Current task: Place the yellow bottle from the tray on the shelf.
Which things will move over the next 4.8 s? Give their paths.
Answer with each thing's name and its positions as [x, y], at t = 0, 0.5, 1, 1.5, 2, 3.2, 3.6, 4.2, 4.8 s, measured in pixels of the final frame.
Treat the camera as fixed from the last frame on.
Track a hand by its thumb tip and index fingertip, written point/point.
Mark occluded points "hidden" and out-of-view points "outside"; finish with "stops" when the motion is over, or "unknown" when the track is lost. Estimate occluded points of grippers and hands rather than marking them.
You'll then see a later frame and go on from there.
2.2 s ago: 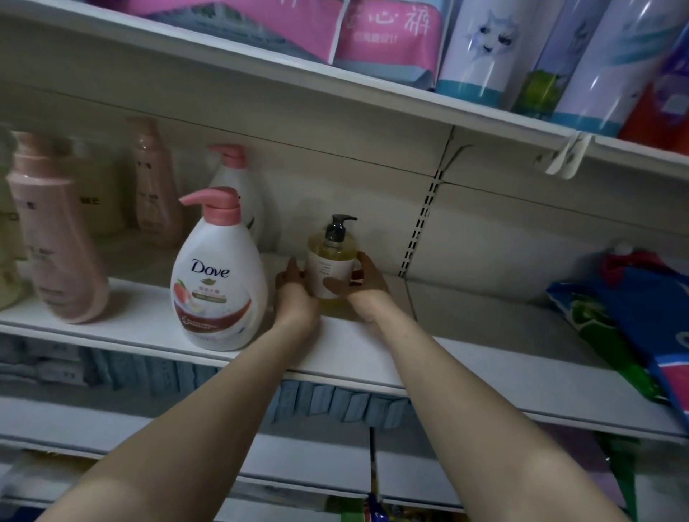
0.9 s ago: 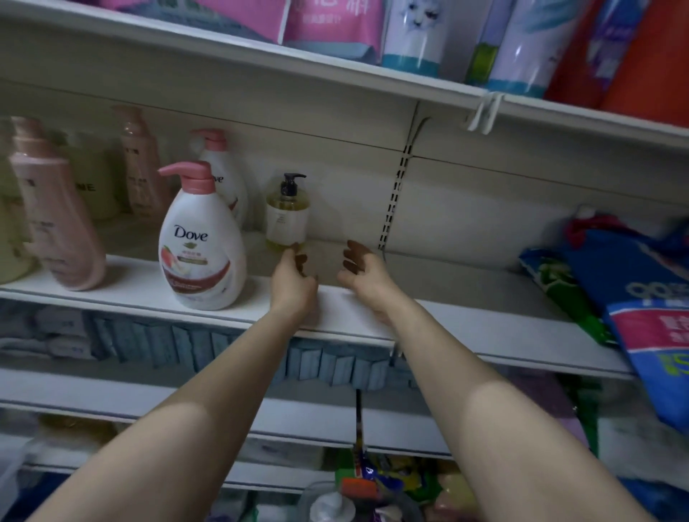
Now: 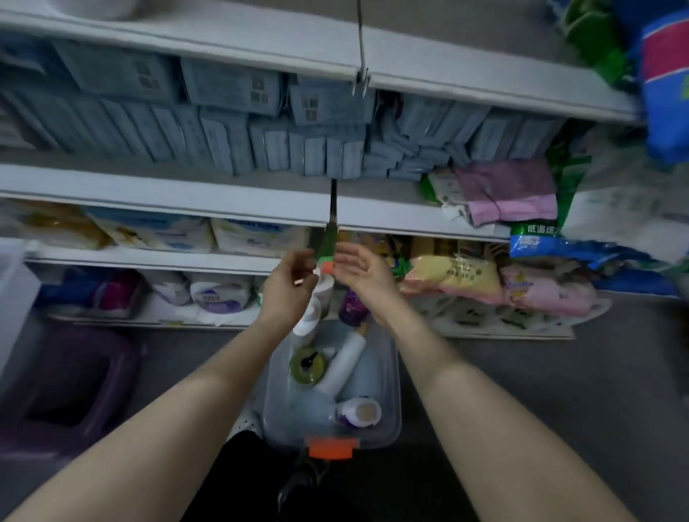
yellow pump bottle: [307, 366] [307, 366] [305, 365] [312, 356] [328, 353] [357, 157] [356, 64] outside outside
left hand: [311, 279]/[312, 257] [309, 391]/[295, 374] [309, 402]/[292, 373] [310, 384]/[298, 357] [332, 365]/[312, 349] [316, 108]/[354, 140] [339, 71]/[349, 67] outside outside
right hand: [334, 277]/[339, 254] [319, 365]/[331, 344] [299, 370]/[311, 357] [308, 355]/[314, 351] [343, 316]/[342, 329] [373, 83]/[341, 124] outside/[349, 30] outside outside

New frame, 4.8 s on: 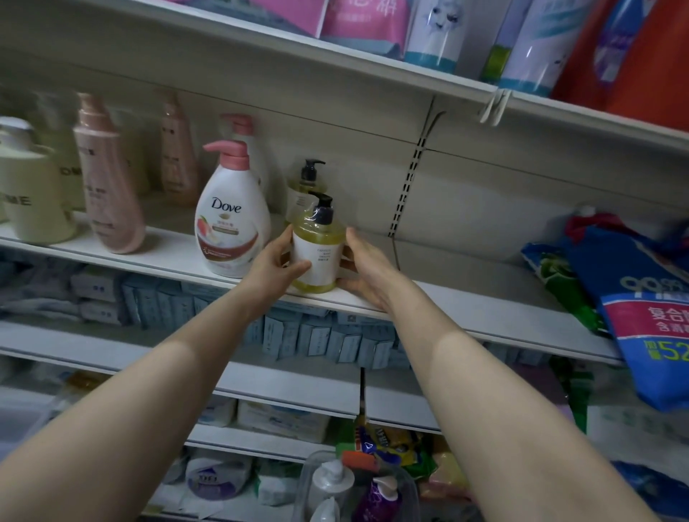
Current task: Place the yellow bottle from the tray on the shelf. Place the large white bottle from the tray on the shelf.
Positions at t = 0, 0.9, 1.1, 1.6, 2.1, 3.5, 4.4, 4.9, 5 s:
white Olay bottle with pink flower: [326, 512] [326, 512] [326, 512] [326, 512] [326, 512] outside [382, 495] [404, 384] [407, 361]
left hand: [311, 264]/[298, 226] [313, 290]/[296, 260] [329, 325]/[321, 296] [358, 413]/[352, 388] [336, 500]/[331, 473] outside outside/[371, 491] [405, 427]/[390, 385] [409, 401]/[393, 363]
right hand: [346, 230]/[335, 235] [353, 275]/[347, 272] [363, 304]/[353, 296] [379, 403]/[367, 393] [368, 498]/[364, 485] outside [398, 439]/[392, 435] [427, 362]/[420, 343] [429, 341]/[422, 324]

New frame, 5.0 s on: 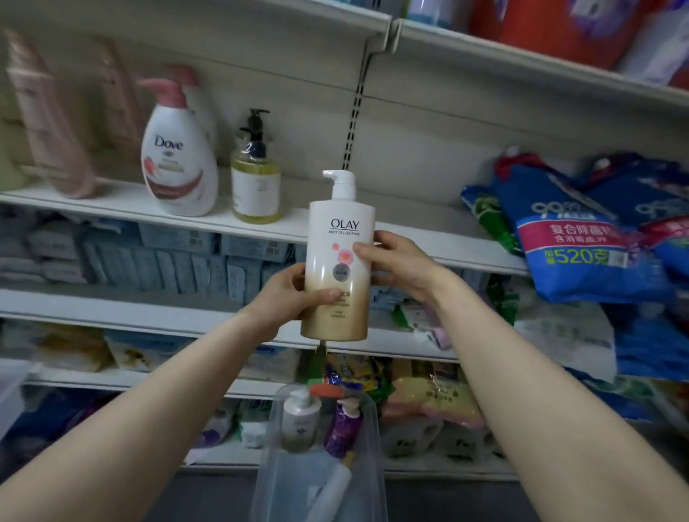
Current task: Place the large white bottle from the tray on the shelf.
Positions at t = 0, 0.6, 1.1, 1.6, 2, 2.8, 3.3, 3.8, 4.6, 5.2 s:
white Olay bottle with pink flower: [338, 268] [337, 179] [335, 159] [326, 145] [321, 141] stops
left hand: [338, 296]/[329, 274] [340, 199]/[323, 183] [333, 182]/[320, 162] [321, 172]/[301, 145] [317, 167]/[298, 141] [316, 187]/[318, 182] [269, 215]/[268, 203] [257, 229]/[251, 196] [241, 227]/[243, 192] [284, 268]/[287, 253]
right hand: [354, 248]/[353, 240] [341, 163]/[348, 162] [340, 153]/[345, 144] [331, 143]/[337, 131] [325, 139]/[335, 129] [329, 160]/[340, 153] [288, 195]/[294, 183] [275, 189]/[277, 182] [274, 196]/[278, 186] [308, 251]/[310, 243]

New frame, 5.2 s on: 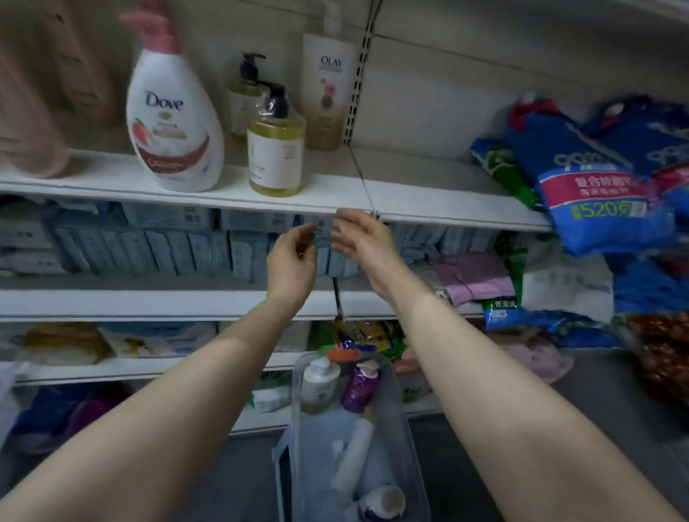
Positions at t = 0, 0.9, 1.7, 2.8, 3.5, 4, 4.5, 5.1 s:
white Olay bottle with green leaf: [319, 385] [319, 385] [321, 384] [360, 416] [368, 289] [371, 147] [359, 139] [357, 138]
left hand: [312, 245]/[312, 227] [360, 473]/[355, 452] [328, 412]/[302, 387] [373, 447]/[349, 410] [395, 333]/[364, 287] [396, 187]/[370, 139] [369, 176]/[356, 122] [368, 184]/[352, 138]
right hand: [340, 225]/[338, 215] [380, 460]/[377, 440] [324, 394]/[333, 371] [366, 384]/[369, 375] [396, 263]/[388, 244] [403, 122]/[397, 113] [383, 124]/[385, 107] [393, 145]/[394, 130]

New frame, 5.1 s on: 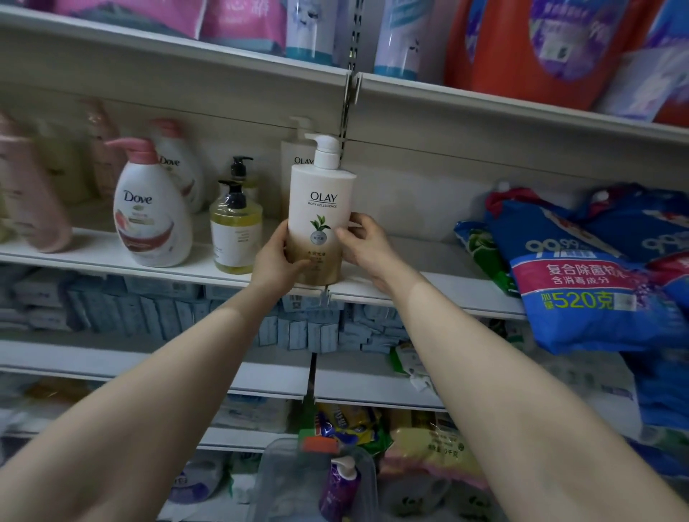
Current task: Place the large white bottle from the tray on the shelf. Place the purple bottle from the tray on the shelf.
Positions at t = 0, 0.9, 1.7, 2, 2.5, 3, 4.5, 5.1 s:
white Olay bottle with green leaf: [319, 223] [304, 246] stops
purple Lux pump bottle: [339, 490] [339, 490] [339, 485] [334, 490] [321, 489] [336, 485] [412, 225] [389, 208]
left hand: [314, 264]/[301, 224] [314, 480]/[313, 453] outside/[316, 493] [318, 507]/[320, 475] [310, 519]/[309, 476] outside/[322, 495] [413, 270]/[385, 236] [401, 239]/[370, 215]
right hand: [337, 231]/[344, 217] [336, 477]/[336, 454] [332, 491]/[356, 465] [323, 499]/[342, 474] [313, 495]/[328, 473] [337, 448]/[340, 437] [405, 217]/[412, 202] [381, 210]/[387, 192]

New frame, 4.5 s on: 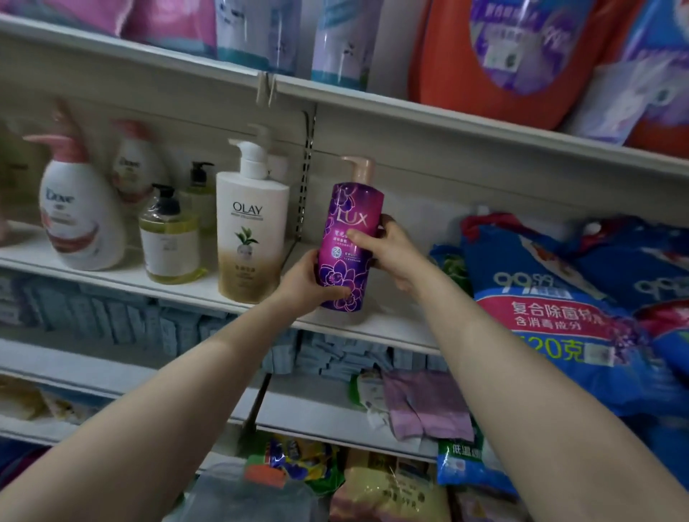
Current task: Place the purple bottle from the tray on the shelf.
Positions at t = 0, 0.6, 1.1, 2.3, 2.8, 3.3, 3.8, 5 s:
purple Lux pump bottle: [349, 245] [340, 225] [341, 215] [332, 225] stops
left hand: [351, 295]/[330, 254] [355, 259]/[328, 230] [345, 248]/[327, 219] [292, 375]/[291, 340] outside outside outside outside
right hand: [345, 236]/[360, 219] [335, 226]/[347, 207] [337, 217]/[350, 200] [319, 372]/[334, 332] outside outside outside [252, 457]/[267, 465]

